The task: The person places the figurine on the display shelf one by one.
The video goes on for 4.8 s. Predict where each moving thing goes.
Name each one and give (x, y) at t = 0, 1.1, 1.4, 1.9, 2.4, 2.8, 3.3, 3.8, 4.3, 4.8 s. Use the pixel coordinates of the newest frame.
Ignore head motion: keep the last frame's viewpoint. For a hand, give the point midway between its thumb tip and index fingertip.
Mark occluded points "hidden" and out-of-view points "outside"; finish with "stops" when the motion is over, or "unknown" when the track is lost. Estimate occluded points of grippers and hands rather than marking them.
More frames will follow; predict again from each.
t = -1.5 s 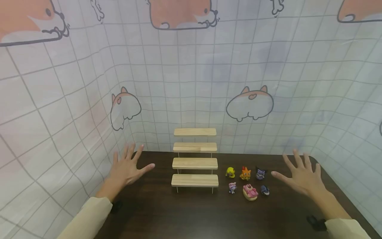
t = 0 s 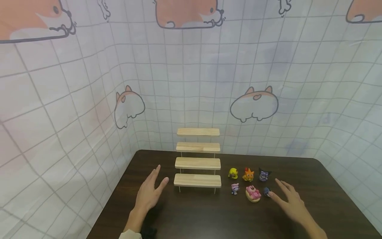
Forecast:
small dark blue figurine: (267, 192) (267, 192) (267, 192) (267, 191) (266, 191) (266, 190) (267, 190) (268, 189) (266, 186) (261, 182)
left hand: (164, 170) (172, 170) (173, 172) (175, 173) stops
right hand: (269, 183) (265, 184) (265, 185) (264, 186) (262, 185) (262, 186) (263, 185) (264, 183) (263, 180) (259, 177)

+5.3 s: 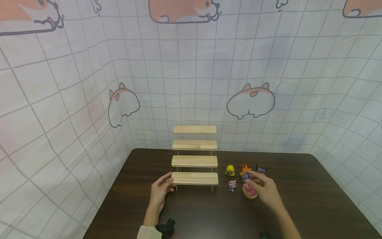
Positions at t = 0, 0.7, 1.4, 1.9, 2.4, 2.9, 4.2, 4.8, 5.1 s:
small dark blue figurine: (245, 177) (227, 173) (207, 172) (197, 170) (189, 166) (184, 163) (178, 157) stops
right hand: (244, 173) (225, 169) (206, 167) (196, 166) (188, 163) (183, 159) (177, 154) stops

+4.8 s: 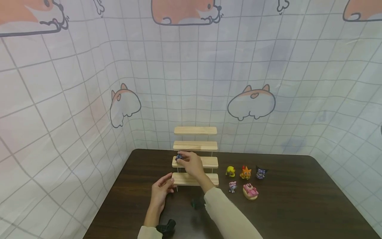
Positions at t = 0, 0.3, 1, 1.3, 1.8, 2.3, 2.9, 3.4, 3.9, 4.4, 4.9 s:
right hand: (178, 154) (178, 154) (178, 155) (178, 154) (186, 155) (202, 164) (225, 169) (240, 168) (246, 173) (247, 179) (246, 183)

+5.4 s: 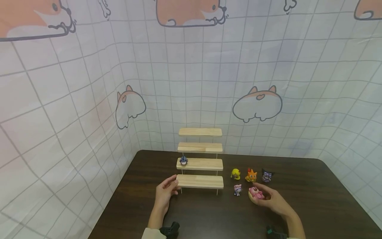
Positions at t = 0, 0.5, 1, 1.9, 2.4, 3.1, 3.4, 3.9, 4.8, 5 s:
pink bear figurine on a tan base: (256, 195) (256, 195) (256, 195) (255, 188) (252, 184) (245, 179) (238, 179) (228, 178) (209, 174) (208, 170)
right hand: (251, 188) (250, 190) (251, 191) (251, 184) (248, 180) (241, 176) (234, 176) (224, 175) (207, 170) (205, 167)

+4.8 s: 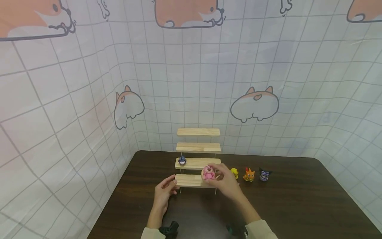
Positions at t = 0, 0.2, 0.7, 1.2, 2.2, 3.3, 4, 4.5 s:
pink bear figurine on a tan base: (208, 173) (207, 169) (202, 163) (200, 161) stops
right hand: (205, 170) (204, 166) (200, 160) (198, 158) (197, 157) (197, 156) (197, 156) (201, 157)

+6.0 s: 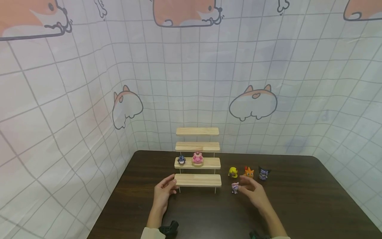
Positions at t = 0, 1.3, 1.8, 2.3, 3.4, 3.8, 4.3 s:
small pink and white figurine: (235, 188) (235, 188) (235, 188) (235, 188) (232, 178) (227, 168) (220, 159)
right hand: (236, 178) (232, 182) (232, 182) (232, 182) (229, 172) (224, 164) (217, 155)

